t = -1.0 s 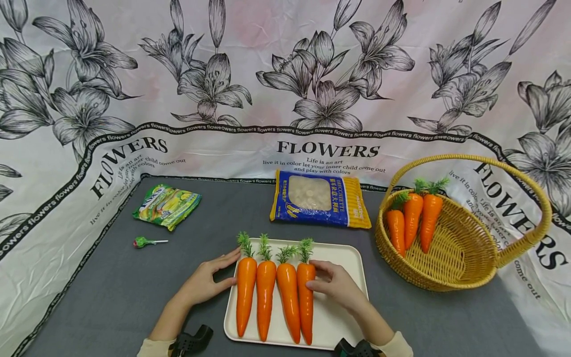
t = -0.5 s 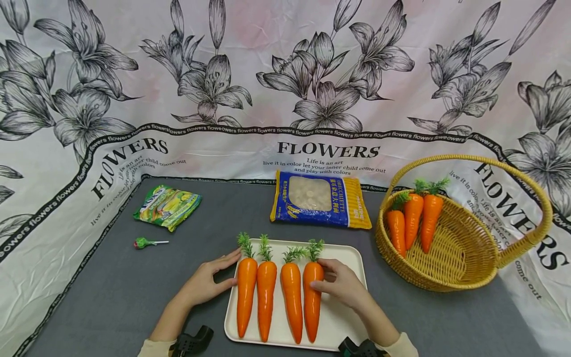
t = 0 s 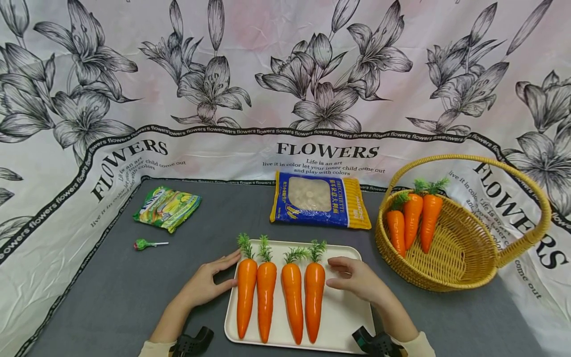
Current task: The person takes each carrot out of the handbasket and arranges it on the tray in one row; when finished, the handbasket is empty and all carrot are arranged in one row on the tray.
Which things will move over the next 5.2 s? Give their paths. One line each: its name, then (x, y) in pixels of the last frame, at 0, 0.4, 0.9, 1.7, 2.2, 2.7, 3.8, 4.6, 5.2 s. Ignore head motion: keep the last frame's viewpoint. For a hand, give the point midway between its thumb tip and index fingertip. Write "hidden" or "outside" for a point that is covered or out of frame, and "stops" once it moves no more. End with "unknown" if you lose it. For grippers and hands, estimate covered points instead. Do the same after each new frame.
orange carrot with green top: (430, 218) (430, 218) (430, 218) (430, 218) (428, 218) (429, 219) (441, 213) (413, 239) (377, 259)
right hand: (331, 269) (352, 255) (399, 225) (444, 198) (439, 199) (436, 200) (453, 192) (426, 218) (388, 237)

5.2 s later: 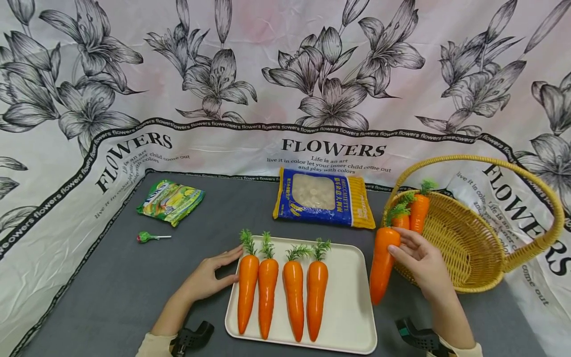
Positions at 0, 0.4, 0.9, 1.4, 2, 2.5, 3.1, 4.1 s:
orange carrot with green top: (383, 261) (351, 277) (335, 288) (331, 296) stops
right hand: (394, 238) (359, 250) (341, 261) (335, 269) (332, 269) (336, 267) (348, 257) (410, 234)

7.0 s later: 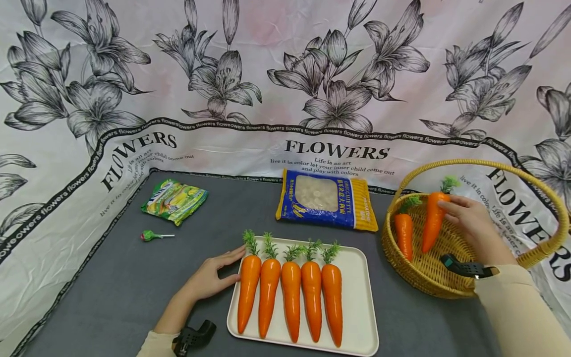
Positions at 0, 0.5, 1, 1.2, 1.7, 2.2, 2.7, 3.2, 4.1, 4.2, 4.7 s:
orange carrot with green top: (434, 219) (433, 226) (391, 261) (368, 275) (351, 289) (350, 293) stops
right hand: (439, 196) (445, 210) (406, 239) (380, 248) (359, 259) (354, 264) (352, 266) (348, 267) (362, 259) (364, 257) (387, 247)

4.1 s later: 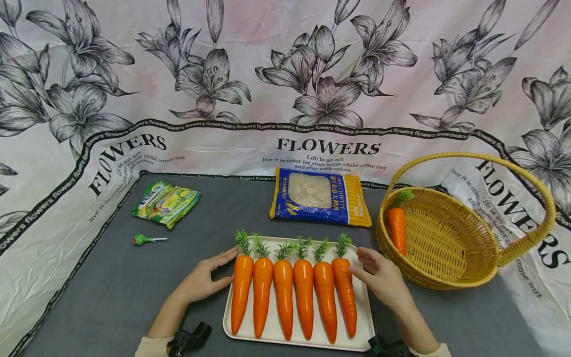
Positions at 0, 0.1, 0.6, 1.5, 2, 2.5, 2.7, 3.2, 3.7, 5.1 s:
orange carrot with green top: (398, 228) (398, 228) (398, 228) (398, 228) (398, 228) (398, 228) (398, 231) (400, 231) (411, 228) (381, 274)
right hand: (356, 255) (358, 253) (380, 242) (420, 206) (412, 207) (404, 212) (401, 213) (401, 213) (413, 205) (391, 246)

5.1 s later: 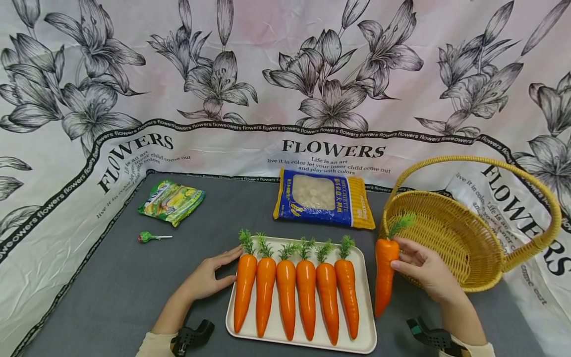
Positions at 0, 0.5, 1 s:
orange carrot with green top: (385, 273) (369, 285) hidden
right hand: (395, 248) (376, 259) unknown

